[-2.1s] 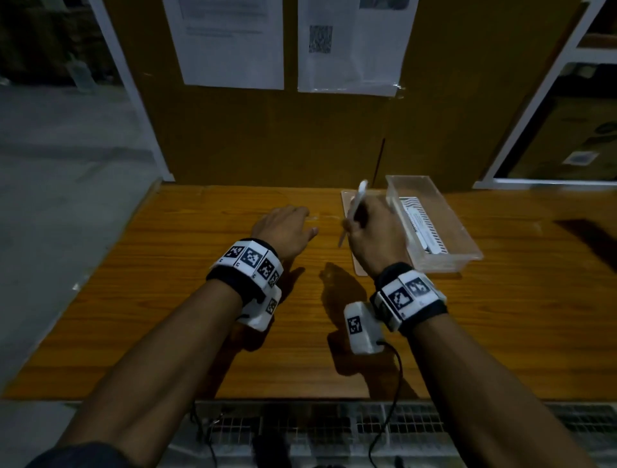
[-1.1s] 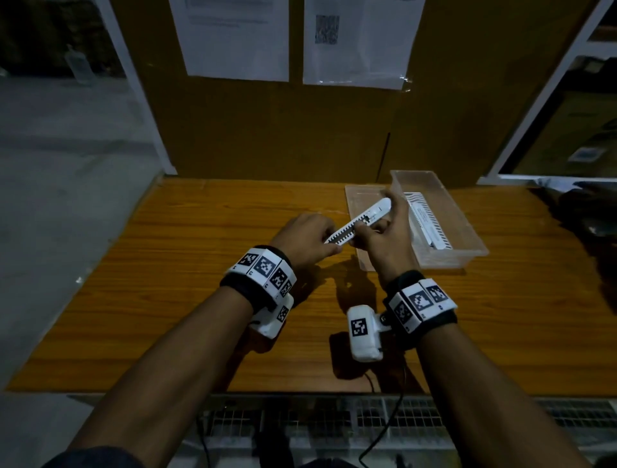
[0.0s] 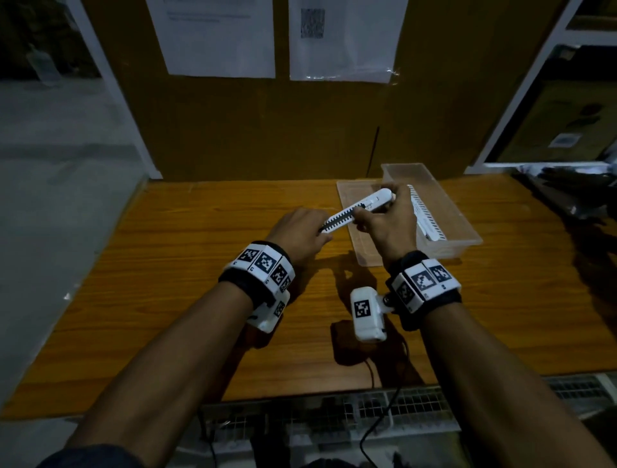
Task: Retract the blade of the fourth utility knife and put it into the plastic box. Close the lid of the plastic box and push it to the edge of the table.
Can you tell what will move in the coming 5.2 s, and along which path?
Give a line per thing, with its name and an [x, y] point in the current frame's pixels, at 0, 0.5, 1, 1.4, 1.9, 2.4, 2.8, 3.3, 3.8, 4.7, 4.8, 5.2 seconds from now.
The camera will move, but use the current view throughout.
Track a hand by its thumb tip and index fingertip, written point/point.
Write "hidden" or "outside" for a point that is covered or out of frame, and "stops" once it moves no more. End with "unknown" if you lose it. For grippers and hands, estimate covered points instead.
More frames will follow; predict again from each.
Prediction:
white utility knife: [357, 210] [357, 217] [423, 190] [420, 201] [412, 193] [414, 196] [415, 199] [417, 203] [417, 203] hidden hidden hidden
clear plastic lid: [362, 224] [362, 224] [362, 224] [362, 224] [362, 224] [362, 224] [355, 227] [330, 223] [337, 212] [372, 225] [377, 228] [413, 219]
left hand: [334, 234]/[328, 230] [329, 217]/[335, 217] [381, 195]/[376, 177] [373, 202]/[361, 189] [363, 203]/[349, 193] [359, 228]/[350, 231] [344, 228]/[341, 230] [307, 237]/[309, 236] [323, 179]/[323, 190] [352, 200]/[353, 197] [356, 201]/[361, 194] [421, 205]/[407, 191]
right hand: [354, 210]/[377, 189] [362, 228]/[360, 216] [423, 198]/[440, 201] [417, 199]/[430, 195] [416, 190]/[425, 180] [392, 198]/[393, 200] [399, 211]/[399, 217] [360, 226]/[366, 234] [350, 207]/[353, 209] [396, 232]/[398, 225] [404, 233]/[409, 228] [445, 217]/[455, 224]

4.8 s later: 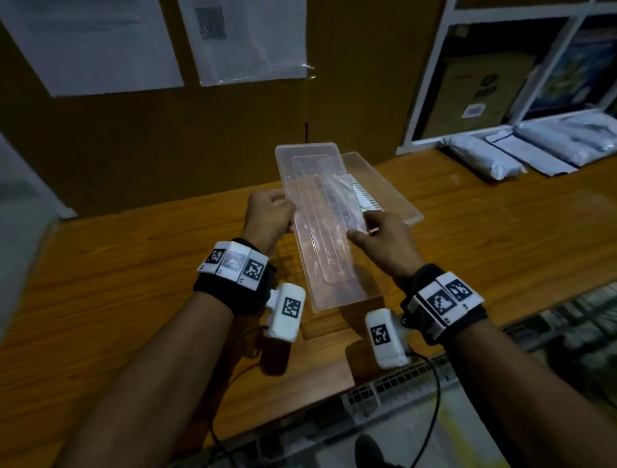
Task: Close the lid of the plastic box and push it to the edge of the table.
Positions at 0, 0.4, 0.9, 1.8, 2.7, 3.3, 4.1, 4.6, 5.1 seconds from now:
clear plastic lid: [325, 224] [364, 204] [370, 197] [363, 196] [327, 195] [330, 195] [329, 198] [325, 204] [321, 211]
clear plastic box: [374, 194] [374, 194] [374, 194] [371, 196] [334, 199] [330, 205] stops
left hand: [295, 204]/[298, 195] [359, 195]/[344, 183] [361, 189]/[334, 176] [353, 185]/[337, 179] [330, 217]/[317, 199] [339, 230]/[319, 201] [340, 229]/[319, 204] [322, 204]/[304, 187] [317, 181]/[297, 164]
right hand: [348, 227]/[352, 220] [384, 203]/[395, 207] [391, 193]/[403, 196] [391, 186]/[386, 184] [354, 195]/[349, 187] [358, 220]/[351, 196] [358, 226]/[352, 202] [344, 198]/[343, 174] [319, 183]/[322, 162]

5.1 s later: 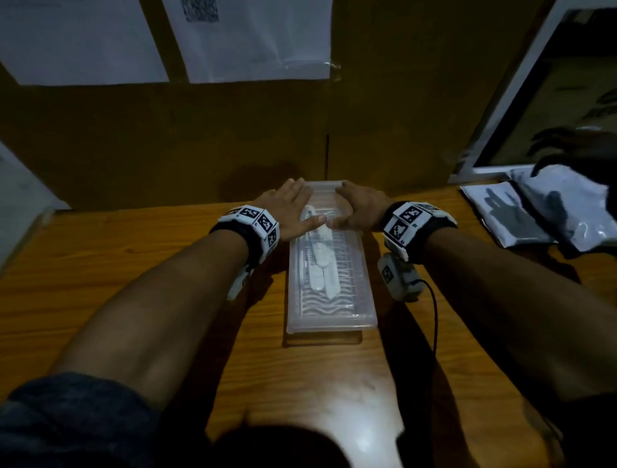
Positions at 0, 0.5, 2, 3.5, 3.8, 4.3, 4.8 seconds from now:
clear plastic lid: [328, 251] [326, 250] [329, 248] [286, 248] [291, 241] [341, 213] [344, 198]
clear plastic box: [328, 259] [328, 259] [329, 258] [286, 257] [292, 249] [342, 221] [344, 205]
left hand: [324, 217]/[308, 187] [323, 216]/[309, 186] [329, 281]/[312, 233] [255, 307]/[230, 281] [243, 284]/[225, 250] [293, 237]/[278, 200] [303, 219]/[290, 198]
right hand: [325, 221]/[339, 190] [325, 220]/[336, 187] [343, 251]/[345, 217] [323, 231]/[350, 212] [327, 232]/[360, 220] [373, 232]/[400, 202] [378, 211]/[394, 192]

